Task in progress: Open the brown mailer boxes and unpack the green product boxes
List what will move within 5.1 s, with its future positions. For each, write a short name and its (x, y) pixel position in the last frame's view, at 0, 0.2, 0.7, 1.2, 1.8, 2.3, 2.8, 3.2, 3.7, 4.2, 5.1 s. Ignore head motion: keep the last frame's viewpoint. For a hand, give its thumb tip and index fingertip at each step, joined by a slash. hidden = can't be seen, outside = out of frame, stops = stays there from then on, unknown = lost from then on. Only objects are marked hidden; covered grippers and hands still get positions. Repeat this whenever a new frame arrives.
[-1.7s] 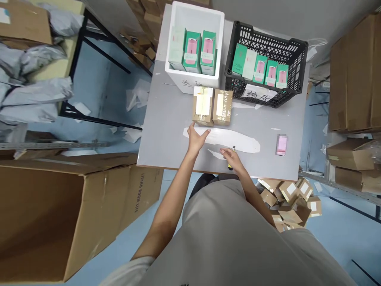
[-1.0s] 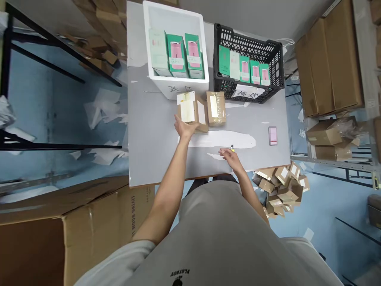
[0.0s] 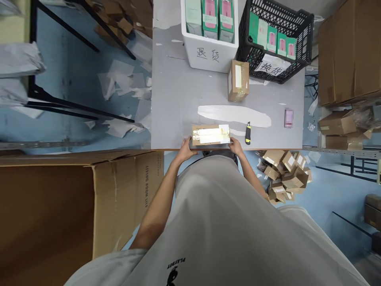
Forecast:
left hand: (200, 153)/(192, 136) (200, 148)/(197, 137) (196, 137)/(196, 136) (195, 145)/(196, 143) (190, 134)/(192, 135) (196, 144)/(195, 140) (193, 139)/(195, 139) (192, 145)/(196, 144) (193, 138)/(195, 135) (194, 139)/(195, 137) (195, 148)/(196, 143)
right hand: (229, 145)/(225, 138) (226, 144)/(223, 139) (226, 138)/(224, 139) (226, 147)/(224, 144) (229, 133)/(227, 135) (223, 142)/(223, 140) (226, 137)/(225, 138) (227, 145)/(225, 144) (227, 134)/(229, 141) (225, 132)/(231, 141) (227, 152)/(225, 150)

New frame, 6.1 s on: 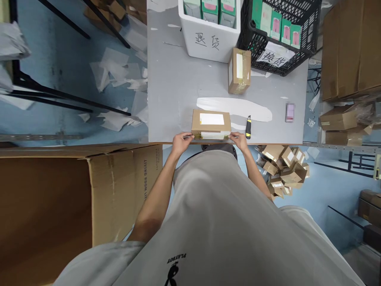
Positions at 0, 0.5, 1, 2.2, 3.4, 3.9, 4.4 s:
brown mailer box with large white labels: (211, 125) (210, 128) (209, 128) (236, 129) (177, 127) (198, 128) (209, 128)
left hand: (193, 137)/(194, 136) (188, 131)/(191, 131) (192, 134)/(192, 130) (233, 145)/(238, 140) (174, 128)/(171, 132) (182, 127)/(181, 126) (193, 117)/(190, 117)
right hand: (227, 136)/(227, 135) (231, 127)/(228, 130) (229, 133)/(225, 132) (242, 133)/(239, 133) (175, 145)/(168, 132) (205, 130)/(210, 126) unknown

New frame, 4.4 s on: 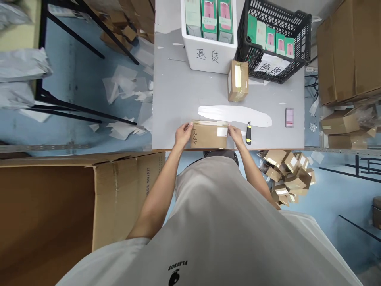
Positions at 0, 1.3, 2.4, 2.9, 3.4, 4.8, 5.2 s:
brown mailer box with large white labels: (210, 134) (209, 126) (210, 131) (210, 131) (210, 131) (225, 129) (223, 131)
brown taped mailer box with narrow label: (238, 81) (238, 81) (234, 79) (219, 80) (208, 72) stops
left hand: (195, 124)/(192, 124) (196, 140)/(195, 137) (232, 95)/(223, 87) (213, 86)/(205, 87) (199, 67)/(190, 62) (212, 132)/(210, 131) (211, 132)/(208, 133)

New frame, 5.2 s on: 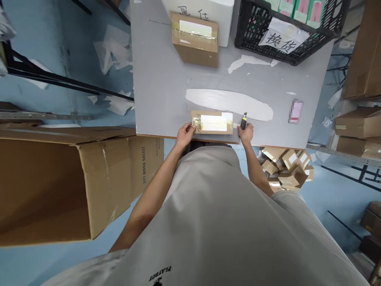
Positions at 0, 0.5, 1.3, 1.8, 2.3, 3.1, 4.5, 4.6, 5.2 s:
brown mailer box with large white labels: (212, 122) (218, 122) (214, 120) (215, 121) (215, 121) (207, 122) (192, 120) (196, 119) (228, 119)
black and yellow utility knife: (243, 122) (256, 117) (212, 124) (212, 123) (209, 120) (233, 122) (222, 124) (226, 122) (252, 109)
left hand: (197, 123)/(195, 123) (205, 127)/(198, 121) (206, 128)/(204, 118) (207, 127)/(204, 118) (205, 127)/(203, 117) (197, 121)/(194, 115) (170, 109)/(170, 109) (174, 109)/(172, 110) (210, 116)/(211, 114)
right hand: (239, 127)/(245, 124) (255, 111)/(252, 114) (209, 125)/(216, 124) (208, 125)/(214, 123) (210, 122)/(209, 120) (234, 123)/(235, 122) (208, 123)/(217, 125) (211, 120)/(221, 123) (240, 110)/(244, 114)

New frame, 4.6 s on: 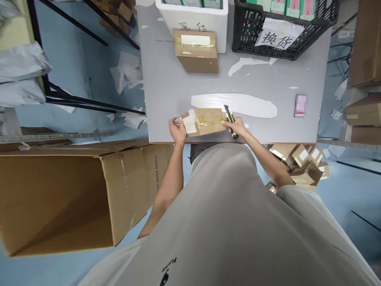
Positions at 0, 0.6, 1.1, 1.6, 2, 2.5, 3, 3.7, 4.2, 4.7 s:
brown mailer box with large white labels: (202, 122) (233, 118) stops
black and yellow utility knife: (230, 121) (255, 106) (250, 109) (226, 127) (224, 127) (223, 128) (224, 130) (221, 126) (220, 125) (242, 125)
left hand: (181, 114)/(179, 116) (215, 117)/(215, 115) (221, 115)/(217, 113) stops
right hand: (216, 120)/(226, 123) (243, 108)/(248, 111) (231, 127)/(237, 117) (225, 130)/(224, 120) (225, 130)/(223, 121) (227, 133)/(225, 128) (229, 138)/(226, 131) (224, 133)/(222, 123) (225, 131)/(222, 124) (239, 129)/(240, 119)

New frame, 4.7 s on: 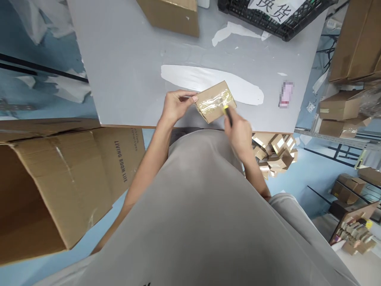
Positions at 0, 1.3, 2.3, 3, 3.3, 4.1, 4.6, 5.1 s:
brown mailer box with large white labels: (215, 102) (213, 103) (199, 106) (203, 105) (205, 104) (205, 102) (205, 103) (202, 105)
black and yellow utility knife: (227, 112) (232, 108) (233, 113) (232, 105) (225, 96) (193, 104) (219, 100) (241, 101)
left hand: (204, 98)/(198, 97) (227, 118)/(228, 107) (203, 123)/(202, 107) (186, 113)/(185, 107) (190, 112)/(185, 102) (191, 110)/(186, 99) (190, 107)/(185, 98) (186, 111)/(179, 100)
right hand: (225, 117)/(226, 106) (228, 114)/(233, 104) (227, 106)/(228, 111) (224, 103)/(228, 110) (213, 105)/(214, 95) (197, 107)/(195, 104) (219, 105)/(220, 104) (240, 103)/(239, 103)

